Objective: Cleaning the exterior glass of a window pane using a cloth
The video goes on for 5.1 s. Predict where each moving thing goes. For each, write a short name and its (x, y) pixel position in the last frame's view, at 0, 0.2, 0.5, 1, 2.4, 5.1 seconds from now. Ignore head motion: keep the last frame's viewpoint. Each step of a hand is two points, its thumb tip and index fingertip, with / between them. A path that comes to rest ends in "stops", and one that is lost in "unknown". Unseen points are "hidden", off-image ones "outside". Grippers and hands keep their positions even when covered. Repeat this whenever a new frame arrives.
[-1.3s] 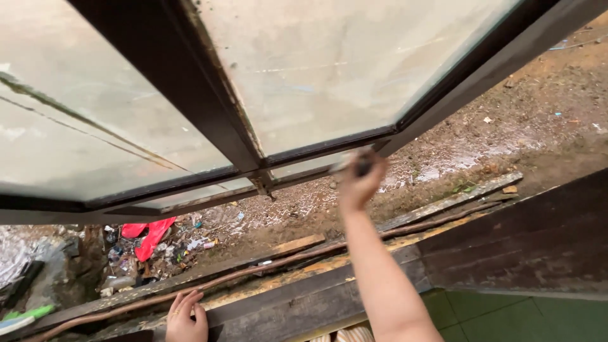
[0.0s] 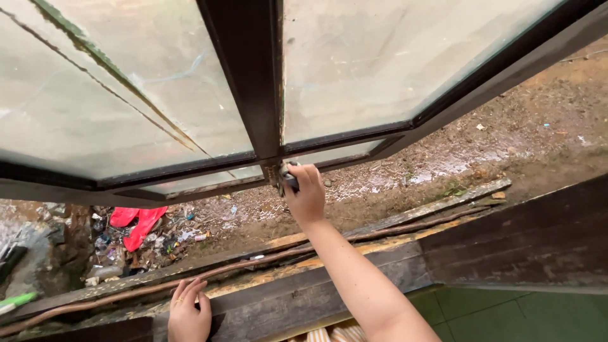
crumpled gray cloth: (288, 177) (289, 180) (338, 165) (293, 174) (376, 157) outside
right hand: (283, 176)/(288, 170) (287, 180)/(290, 171) (335, 166)/(336, 161) (291, 173)/(296, 168) (380, 152)/(385, 149) outside

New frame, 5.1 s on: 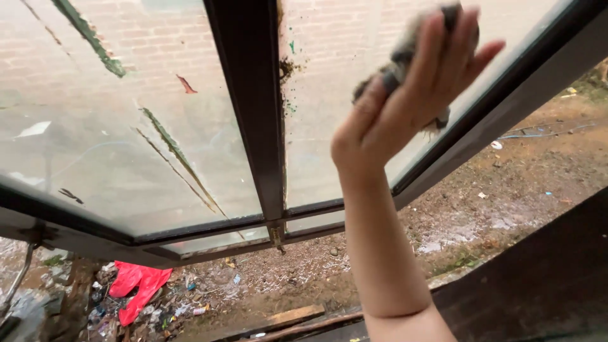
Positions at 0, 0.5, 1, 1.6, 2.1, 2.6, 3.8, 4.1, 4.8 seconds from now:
crumpled gray cloth: (413, 62) (329, 171) (356, 155) (176, 216) (166, 220) (101, 132) (206, 144) (223, 222) (164, 236)
right hand: (385, 81)/(431, 22) (298, 184)/(291, 164) (335, 168)/(345, 143) (168, 215)/(118, 243) (160, 225)/(108, 241) (94, 157)/(28, 140) (196, 166)/(152, 157) (236, 231)/(194, 239) (176, 250)/(144, 247)

